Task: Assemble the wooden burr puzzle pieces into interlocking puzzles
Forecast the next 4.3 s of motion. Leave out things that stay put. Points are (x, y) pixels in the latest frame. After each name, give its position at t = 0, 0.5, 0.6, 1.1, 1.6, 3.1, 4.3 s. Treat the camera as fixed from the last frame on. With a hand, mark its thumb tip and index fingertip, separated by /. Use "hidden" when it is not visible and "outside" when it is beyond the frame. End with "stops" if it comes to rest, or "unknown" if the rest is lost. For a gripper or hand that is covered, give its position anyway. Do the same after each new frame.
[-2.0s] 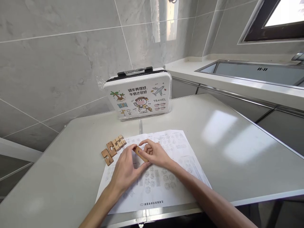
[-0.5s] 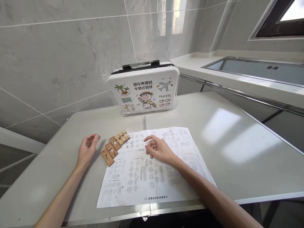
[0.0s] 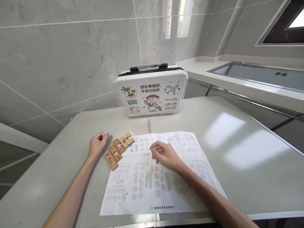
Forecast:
right hand: (152, 150)/(151, 151) (152, 149)/(152, 151) (152, 149)/(152, 151) (151, 149)/(151, 151) (158, 141)/(158, 144) (129, 163)/(119, 153) (126, 149)/(117, 149)

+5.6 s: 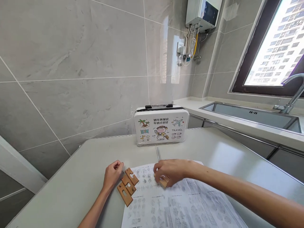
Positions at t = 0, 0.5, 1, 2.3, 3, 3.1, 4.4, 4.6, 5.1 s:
small pale notched wooden bar: (162, 182) (184, 201) (184, 204) (178, 188) (181, 190) (183, 192) (179, 186) (181, 188) (179, 186)
small pale notched wooden bar: (164, 181) (188, 200) (189, 201) (191, 196) (191, 196) (191, 196) (185, 183) (183, 184) (179, 181)
small pale notched wooden bar: (167, 180) (189, 198) (190, 200) (195, 191) (181, 188) (180, 187) (176, 181) stops
left hand: (123, 164)/(118, 171) (123, 163)/(118, 170) (124, 162)/(119, 169) (184, 203)/(181, 178) (184, 202)/(182, 180) (185, 204)/(183, 180) (183, 195)/(179, 175) (185, 198)/(181, 177) (186, 200)/(178, 175)
right hand: (167, 187)/(158, 185) (191, 206)/(180, 203) (196, 214)/(176, 198) (200, 192)/(198, 191) (187, 187)/(186, 188) (187, 184)/(187, 186) (187, 184)/(182, 185) (187, 187)/(180, 187) (185, 183)/(185, 190)

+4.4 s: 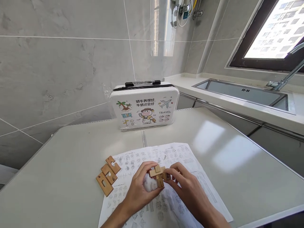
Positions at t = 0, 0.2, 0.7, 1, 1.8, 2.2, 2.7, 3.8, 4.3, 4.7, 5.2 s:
flat wooden piece with closed slot: (105, 184) (105, 184) (105, 184) (105, 184) (105, 184) (105, 184) (105, 184) (102, 181) (101, 188) (102, 188) (142, 170)
flat notched wooden piece marked 3: (109, 174) (109, 174) (109, 174) (109, 174) (109, 174) (109, 174) (109, 174) (107, 176) (106, 181) (108, 182) (148, 167)
flat wooden piece with C-shaped notch: (113, 165) (113, 165) (113, 165) (113, 165) (113, 165) (113, 165) (113, 165) (113, 170) (112, 174) (114, 175) (153, 162)
small pale notched wooden bar: (159, 177) (161, 179) (158, 177) (160, 178) (181, 147) (182, 145) stops
small pale notched wooden bar: (164, 176) (162, 177) (158, 174) (160, 176) (183, 149) stops
small pale notched wooden bar: (157, 172) (158, 174) (157, 173) (158, 177) (182, 145) (184, 143) stops
left hand: (163, 186)/(160, 166) (164, 189)/(162, 168) (165, 192)/(159, 166) (164, 193)/(160, 166) (153, 169)/(152, 163) (153, 169)/(153, 167) (138, 164)/(140, 162) (115, 174)/(109, 160) (112, 183)/(107, 165) (115, 183)/(108, 164) (156, 174)/(150, 150)
right hand: (167, 176)/(163, 175) (167, 179)/(160, 178) (165, 174)/(165, 180) (164, 173)/(173, 189) (182, 147)/(186, 152) (161, 156)/(166, 163) (152, 165)/(157, 172) (150, 165)/(155, 172) (150, 166)/(155, 172) (151, 166)/(156, 173) (154, 160)/(154, 166)

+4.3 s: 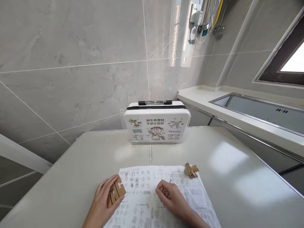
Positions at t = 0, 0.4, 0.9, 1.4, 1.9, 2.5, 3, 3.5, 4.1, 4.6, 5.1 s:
flat wooden piece with closed slot: (110, 198) (111, 199) (148, 193) (151, 189) (149, 185) (145, 182) (144, 180) (140, 175) (139, 174) (148, 185) (151, 190)
flat notched wooden piece marked 3: (114, 193) (116, 194) (153, 190) (156, 187) (154, 184) (154, 184) (154, 184) (154, 187) (156, 194) (151, 209) (151, 212)
flat wooden piece with C-shaped notch: (120, 186) (122, 188) (159, 186) (163, 180) (167, 180) stops
left hand: (119, 195)/(117, 177) (121, 196)/(118, 177) (160, 199)/(156, 172) (163, 198)/(159, 168) (155, 200)/(151, 167) (145, 192)/(145, 168) (146, 190)/(143, 168) (130, 177)/(142, 166) (128, 171)/(142, 167) (137, 180)/(152, 181) (141, 182)/(156, 188)
right hand: (155, 189)/(160, 197) (156, 190)/(160, 198) (159, 185)/(159, 190) (162, 179)/(164, 187) (167, 178)/(169, 185) (168, 176)/(170, 180) (157, 196)/(154, 187) (156, 198)/(154, 191) (155, 206)/(157, 201) outside/(153, 215) outside/(152, 218)

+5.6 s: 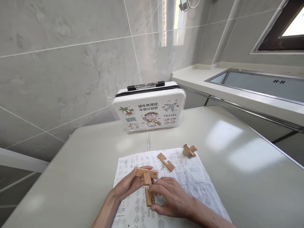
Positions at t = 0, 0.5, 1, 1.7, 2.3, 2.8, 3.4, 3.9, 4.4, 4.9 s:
flat wooden piece with closed slot: (147, 173) (144, 169) (144, 166) (148, 169) (140, 165) (145, 170) (150, 178) (149, 177) (145, 171) (149, 181)
flat notched wooden piece marked 3: (149, 189) (147, 184) (145, 181) (145, 184) (160, 181) (160, 178) (159, 185) (158, 186) (155, 180) (152, 182)
left hand: (137, 166)/(152, 168) (133, 164)/(148, 161) (135, 165)/(148, 160) (141, 171)/(153, 165) (131, 167)/(145, 156) (138, 185)/(147, 159) (145, 198)/(154, 166) (144, 194)/(153, 167) (141, 187)/(150, 163) (144, 190)/(150, 162)
right hand: (151, 208)/(151, 195) (148, 203)/(149, 192) (152, 187)/(148, 185) (152, 181)/(154, 179) (160, 166)/(160, 170) (157, 171)/(157, 181) (155, 182)/(154, 192) (155, 183)/(155, 195) (157, 179)/(157, 190) (156, 181)/(160, 190)

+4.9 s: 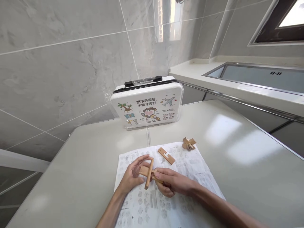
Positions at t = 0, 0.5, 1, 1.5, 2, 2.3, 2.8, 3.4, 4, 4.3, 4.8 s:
flat wooden piece with closed slot: (149, 174) (150, 171) (149, 170) (151, 177) (154, 188) (143, 164) (139, 156) (142, 165) (144, 162) (142, 164) (138, 165)
flat notched wooden piece marked 3: (152, 175) (152, 173) (153, 172) (153, 177) (154, 188) (144, 163) (141, 156) (142, 162) (144, 159) (145, 161) (141, 164)
flat wooden piece with C-shaped notch: (166, 156) (166, 156) (166, 156) (166, 156) (166, 156) (165, 154) (165, 155) (165, 158) (157, 160) (155, 163) (152, 167)
left hand: (145, 182)/(150, 156) (150, 191)/(152, 157) (149, 190)/(151, 157) (140, 179)/(151, 158) (148, 178)/(150, 182) (141, 163)/(143, 166) (138, 160)/(139, 157) (140, 164)/(137, 163) (142, 163)/(138, 163) (143, 166)/(139, 165) (143, 163)/(144, 164)
right hand: (156, 174)/(160, 182) (156, 171)/(158, 180) (156, 171)/(159, 181) (156, 172)/(163, 187) (155, 172)/(169, 190) (163, 159)/(162, 163) (168, 157)/(164, 151) (163, 156)/(165, 159) (161, 162)/(162, 165) (159, 165)/(157, 165) (158, 168)/(155, 169)

